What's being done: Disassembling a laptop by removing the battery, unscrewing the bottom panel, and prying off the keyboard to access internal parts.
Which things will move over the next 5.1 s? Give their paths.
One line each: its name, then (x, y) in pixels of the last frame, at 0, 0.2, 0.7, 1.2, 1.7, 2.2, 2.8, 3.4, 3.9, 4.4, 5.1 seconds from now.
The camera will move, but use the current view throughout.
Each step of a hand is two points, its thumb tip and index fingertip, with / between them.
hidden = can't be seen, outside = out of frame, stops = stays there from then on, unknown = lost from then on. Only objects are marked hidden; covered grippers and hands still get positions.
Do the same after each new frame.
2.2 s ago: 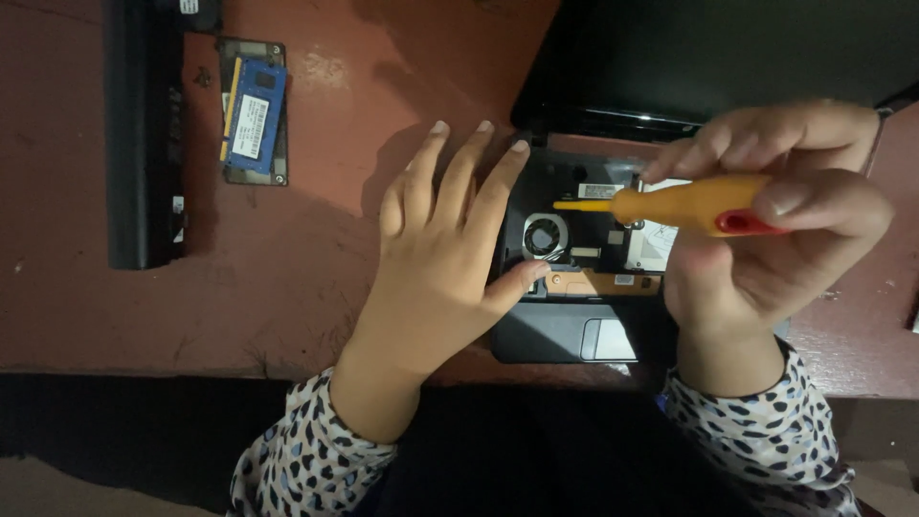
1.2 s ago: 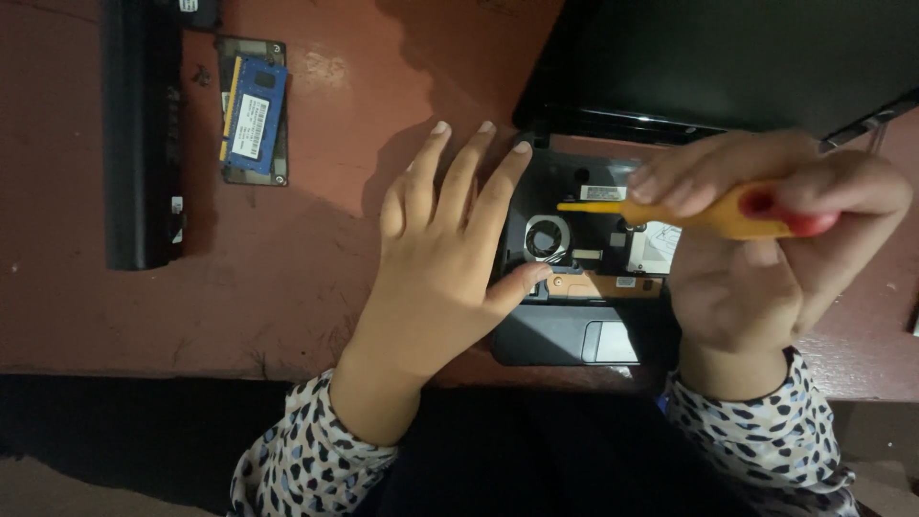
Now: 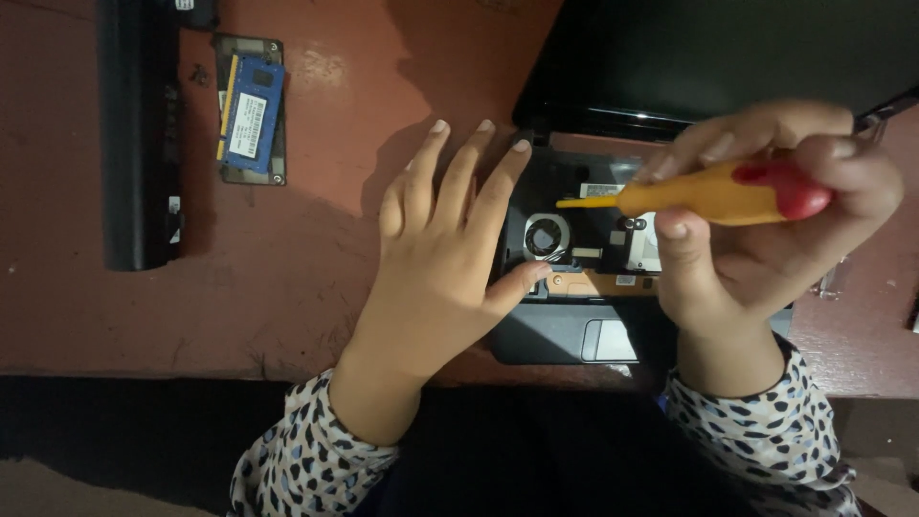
yellow screwdriver with red cap: (699, 195) (700, 180) (702, 174) (700, 184) (706, 192) (710, 185) (751, 192) (735, 195) (719, 202) (735, 207) (711, 211)
left hand: (548, 266)/(519, 149) (550, 266)/(520, 149) (548, 264)/(519, 148) (551, 265)/(519, 147) (550, 263)/(520, 148) (550, 264)/(519, 148) (550, 261)/(526, 150) (546, 248)/(538, 184) stops
right hand: (675, 191)/(819, 142) (684, 173)/(840, 120) (694, 168)/(847, 116) (697, 180)/(812, 147) (727, 199)/(850, 145) (711, 190)/(841, 152) (725, 191)/(901, 176) (695, 179)/(862, 185) (669, 200)/(830, 195) (681, 196)/(857, 202) (646, 206)/(807, 216)

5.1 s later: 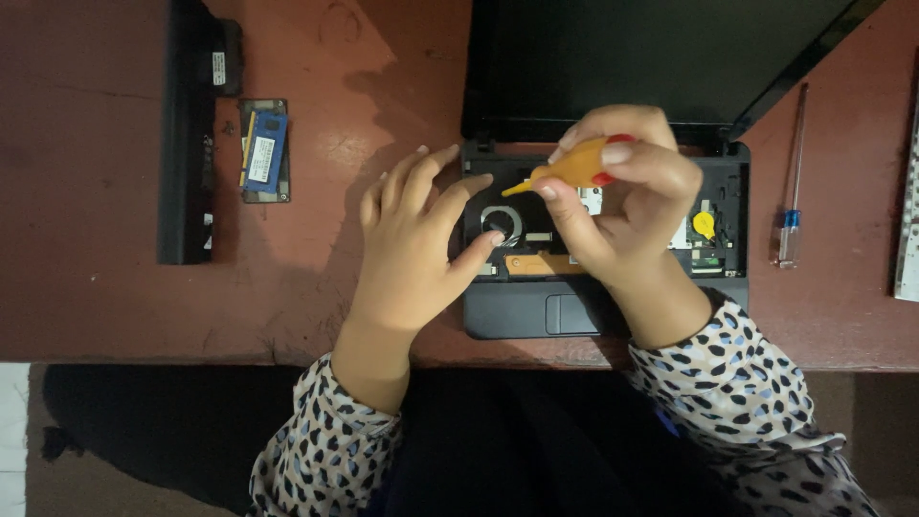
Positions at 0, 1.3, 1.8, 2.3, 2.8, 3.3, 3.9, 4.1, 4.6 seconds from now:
yellow screwdriver with red cap: (572, 167) (580, 164) (607, 177) (755, 191) (837, 218) (863, 185) (716, 151) (571, 200) (550, 235)
left hand: (495, 238)/(486, 182) (495, 239)/(484, 181) (497, 224)/(489, 188) (356, 216)/(348, 201) (291, 229)/(273, 220) (359, 222)/(341, 208) (502, 308)/(485, 183) (505, 303)/(483, 179) (505, 305)/(485, 175)
right hand: (539, 175)/(619, 154) (550, 171)/(632, 115) (573, 179)/(681, 132) (730, 206)/(751, 208) (828, 210)/outside (853, 178)/outside (658, 155)/(837, 99) (536, 223)/(629, 141) (499, 256)/(570, 192)

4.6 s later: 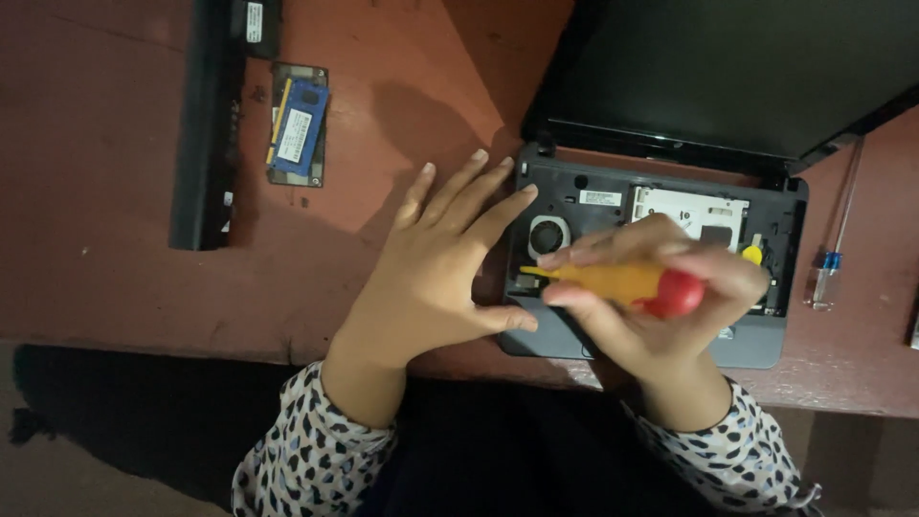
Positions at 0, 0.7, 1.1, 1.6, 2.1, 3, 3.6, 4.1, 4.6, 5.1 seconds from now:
yellow screwdriver with red cap: (617, 283) (593, 240) (599, 254) (588, 273) (582, 279) (606, 249) (620, 278) (598, 251) (625, 285) (602, 272)
right hand: (548, 291)/(656, 243) (552, 268)/(548, 240) (533, 264)/(552, 257) (539, 291)/(577, 190) (547, 293)/(551, 208) (554, 280)/(603, 195) (556, 293)/(581, 285) (569, 274)/(595, 189) (569, 300)/(589, 293) (555, 294)/(606, 216)

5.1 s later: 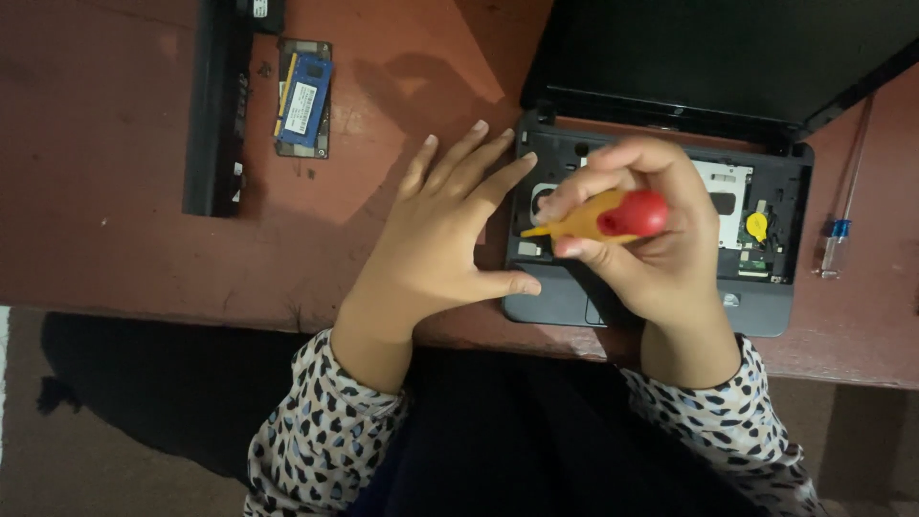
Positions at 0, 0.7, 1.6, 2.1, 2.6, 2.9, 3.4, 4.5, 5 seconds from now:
yellow screwdriver with red cap: (600, 220) (623, 215) (620, 212) (602, 187) (621, 196) (608, 178) (692, 165) (706, 175) (715, 181)
left hand: (544, 296)/(530, 160) (546, 297)/(530, 161) (548, 296)/(530, 160) (543, 293)/(531, 159) (545, 292)/(532, 162) (543, 291)/(530, 162) (543, 261)/(537, 172) (387, 141)/(381, 107) (304, 155)/(279, 149)
right hand: (554, 244)/(604, 162) (563, 230)/(581, 219) (563, 230)/(576, 220) (576, 219)/(571, 165) (561, 214)/(572, 190) (568, 208)/(600, 125) (651, 186)/(695, 103) (667, 176)/(789, 114) (701, 160)/(804, 101)

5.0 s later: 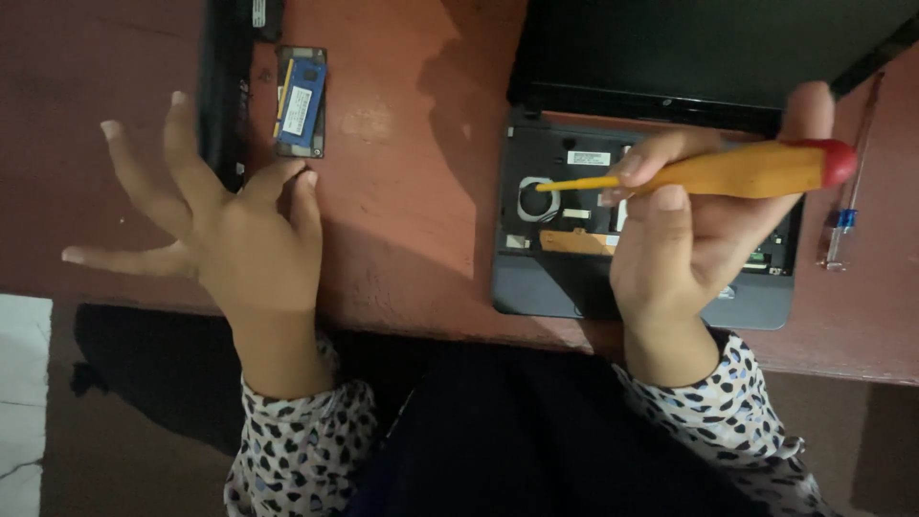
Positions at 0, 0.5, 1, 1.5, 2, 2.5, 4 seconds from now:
yellow screwdriver with red cap: (711, 172) (777, 141) (744, 139) (693, 138) (718, 134) (716, 118) outside
left hand: (314, 161)/(291, 157) (561, 236)/(526, 128) (573, 253)/(536, 130) (573, 250)/(535, 128) (572, 251)/(537, 127) (569, 249)/(534, 130) (548, 227)/(542, 122)
right hand: (697, 152)/(793, 87) (723, 156)/(799, 103) (682, 156)/(769, 101) (627, 152)/(697, 117) (659, 152)/(680, 124) (653, 132)/(699, 88) (901, 279)/(902, 246)

